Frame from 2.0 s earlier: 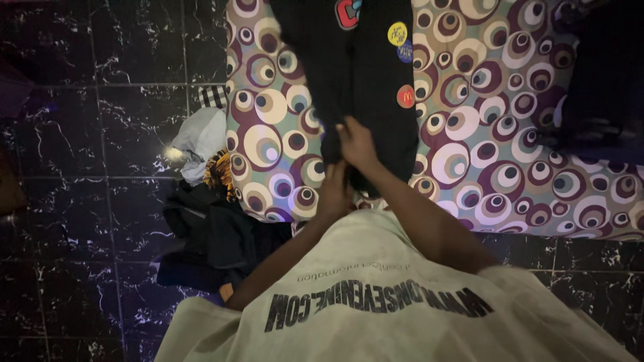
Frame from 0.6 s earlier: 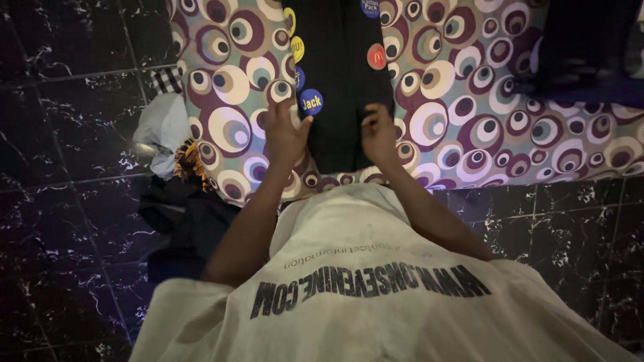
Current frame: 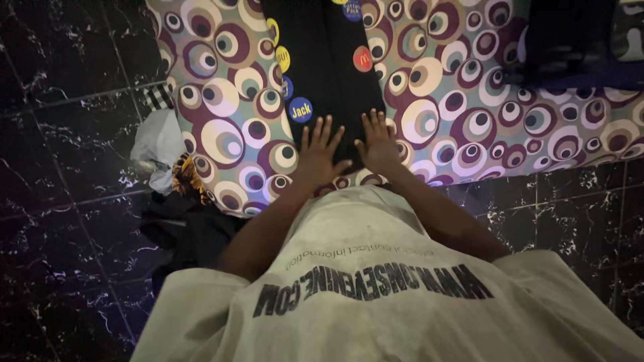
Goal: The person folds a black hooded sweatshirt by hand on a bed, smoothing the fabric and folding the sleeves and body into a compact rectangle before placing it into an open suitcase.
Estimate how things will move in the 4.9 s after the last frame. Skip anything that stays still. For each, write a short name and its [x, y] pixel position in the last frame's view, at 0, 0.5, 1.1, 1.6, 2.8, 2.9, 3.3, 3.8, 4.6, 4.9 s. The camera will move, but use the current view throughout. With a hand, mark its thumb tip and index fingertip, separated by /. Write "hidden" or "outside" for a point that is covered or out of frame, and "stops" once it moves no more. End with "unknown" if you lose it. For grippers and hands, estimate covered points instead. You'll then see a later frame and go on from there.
black hooded sweatshirt with patches: [322, 55] [322, 55] [322, 55] [322, 55] [322, 55] [322, 55] [321, 38] [323, 30] [310, 63] [306, 59]
left hand: [350, 162]/[341, 121] [342, 175]/[342, 133] [342, 158]/[337, 117] [339, 153]/[333, 112] [328, 181]/[323, 132] [334, 178]/[325, 131] [372, 76]/[388, 58] [372, 62]/[373, 42] [287, 168]/[314, 134] [296, 156]/[307, 126]
right hand: [356, 142]/[364, 114] [352, 153]/[347, 122] outside outside [360, 126]/[371, 100] [374, 122]/[382, 100] [380, 124]/[381, 132] [383, 138]/[388, 120] [374, 136]/[343, 122] [370, 127]/[346, 115]

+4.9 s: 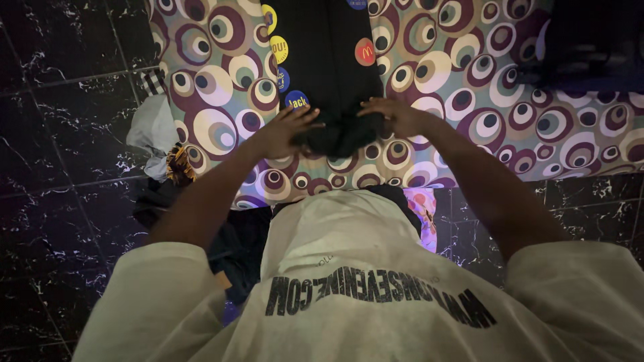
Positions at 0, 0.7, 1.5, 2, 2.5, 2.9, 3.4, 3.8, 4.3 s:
black hooded sweatshirt with patches: [322, 50] [317, 15] [316, 2] [317, 8] [318, 20] [321, 19] [321, 10] [323, 12] [323, 2]
left hand: [306, 152]/[320, 121] [301, 67]/[296, 46] [325, 68]/[310, 38] [320, 135]/[320, 93] [301, 122]/[311, 92] [296, 98]/[287, 70] [296, 72]/[285, 62] [294, 61]/[281, 63] [326, 66]/[302, 29]
right hand: [385, 125]/[361, 112] [371, 45]/[371, 36] [334, 59]/[337, 27] [364, 112]/[352, 74] [368, 113]/[356, 93] [382, 84]/[378, 60] [364, 55]/[372, 43] [370, 52]/[373, 54] [360, 46]/[372, 22]

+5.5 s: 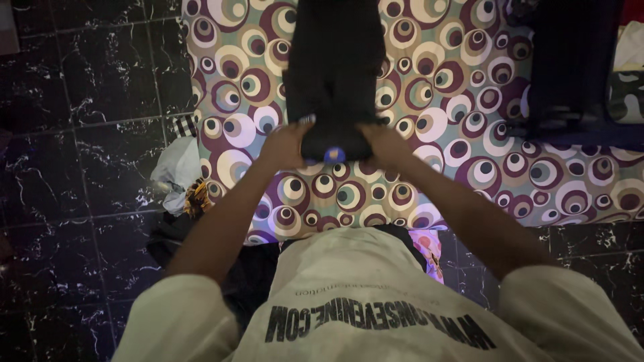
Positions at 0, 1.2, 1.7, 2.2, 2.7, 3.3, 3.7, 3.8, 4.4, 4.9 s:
black hooded sweatshirt with patches: [335, 80] [331, 113] [337, 101] [347, 101] [339, 100] [338, 99] [342, 103] [344, 100] [355, 86] [344, 103]
left hand: [307, 168]/[311, 121] [303, 179]/[283, 147] [275, 144]/[256, 128] outside outside outside outside outside [347, 72]/[334, 49] [318, 191]/[329, 153]
right hand: [364, 165]/[358, 125] [364, 167]/[372, 150] [388, 57]/[398, 46] [378, 132]/[408, 97] [379, 122]/[407, 94] [378, 128]/[407, 100] [377, 125]/[407, 98] [377, 126]/[406, 98] [376, 126]/[406, 98] [379, 174]/[380, 132]

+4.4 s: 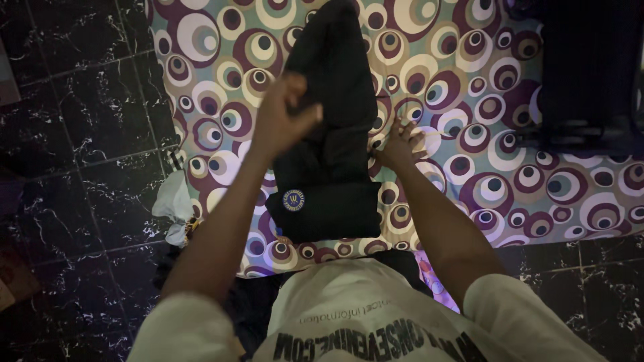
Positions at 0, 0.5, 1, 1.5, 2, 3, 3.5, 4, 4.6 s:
black hooded sweatshirt with patches: [327, 131] [324, 140] [320, 120] [319, 105] [324, 115] [321, 185] [282, 189] [312, 186] [313, 201]
left hand: [317, 117]/[300, 93] [303, 231]/[309, 195] [282, 183]/[273, 138] [283, 141]/[267, 142] [289, 150]/[283, 145] [258, 193]/[266, 179] [230, 228]/[207, 203] [256, 201]/[223, 184] [243, 188]/[222, 184]
right hand: [367, 151]/[400, 118] [364, 215]/[364, 170] [359, 177]/[365, 144] [348, 120]/[363, 113] [354, 128]/[385, 124] [320, 214]/[328, 169] [349, 186]/[334, 178] [356, 196]/[349, 190] [362, 205]/[369, 193]

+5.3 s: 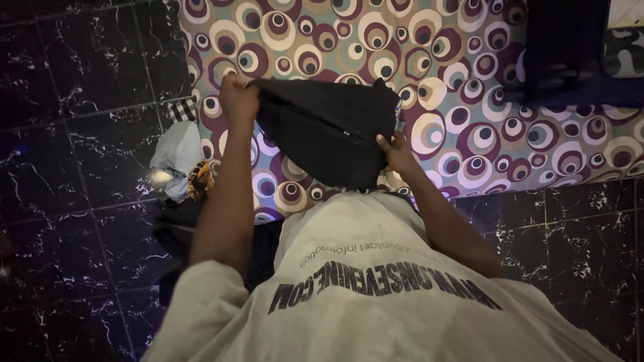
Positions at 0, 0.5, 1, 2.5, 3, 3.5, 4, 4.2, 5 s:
black hooded sweatshirt with patches: [327, 129] [338, 130] [348, 121] [357, 140] [329, 151] [385, 93] [373, 81] [350, 84] [317, 121]
left hand: [253, 89]/[243, 84] [292, 114]/[280, 107] [314, 150]/[310, 125] [333, 88]/[338, 70] [341, 55]/[324, 48] [346, 152]/[358, 91] [331, 128]/[329, 108] [319, 146]/[318, 136] [277, 128]/[281, 121]
right hand: [378, 136]/[392, 132] [376, 134]/[372, 131] [391, 120]/[382, 115] [383, 120]/[369, 99] [369, 145]/[346, 123] [435, 111]/[413, 101] [403, 90]/[385, 87] [378, 88]/[362, 86] [355, 114]/[340, 110]

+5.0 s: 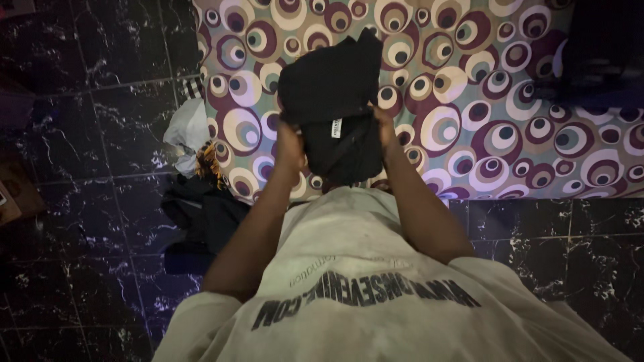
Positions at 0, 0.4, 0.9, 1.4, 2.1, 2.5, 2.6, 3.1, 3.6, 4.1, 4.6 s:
black hooded sweatshirt with patches: [334, 113] [341, 136] [328, 152] [317, 154] [310, 169] [307, 163] [311, 159] [311, 160] [323, 158] [350, 114] [357, 97]
left hand: [292, 119]/[296, 111] [289, 98]/[291, 87] [294, 89]/[307, 92] [319, 81]/[319, 77] [289, 147]/[300, 139] [296, 136]/[311, 124] [297, 136]/[312, 124] [293, 131]/[307, 118] [301, 119]/[301, 108] [317, 155]/[310, 129] [333, 158]/[314, 123]
right hand: [375, 107]/[359, 102] [379, 127]/[365, 125] [374, 145]/[357, 134] [339, 147]/[328, 140] [334, 147]/[325, 138] [348, 133]/[363, 105] [329, 148]/[352, 104] [355, 100]/[343, 99] [362, 140]/[350, 139] [392, 95]/[374, 96] [401, 83]/[383, 81]

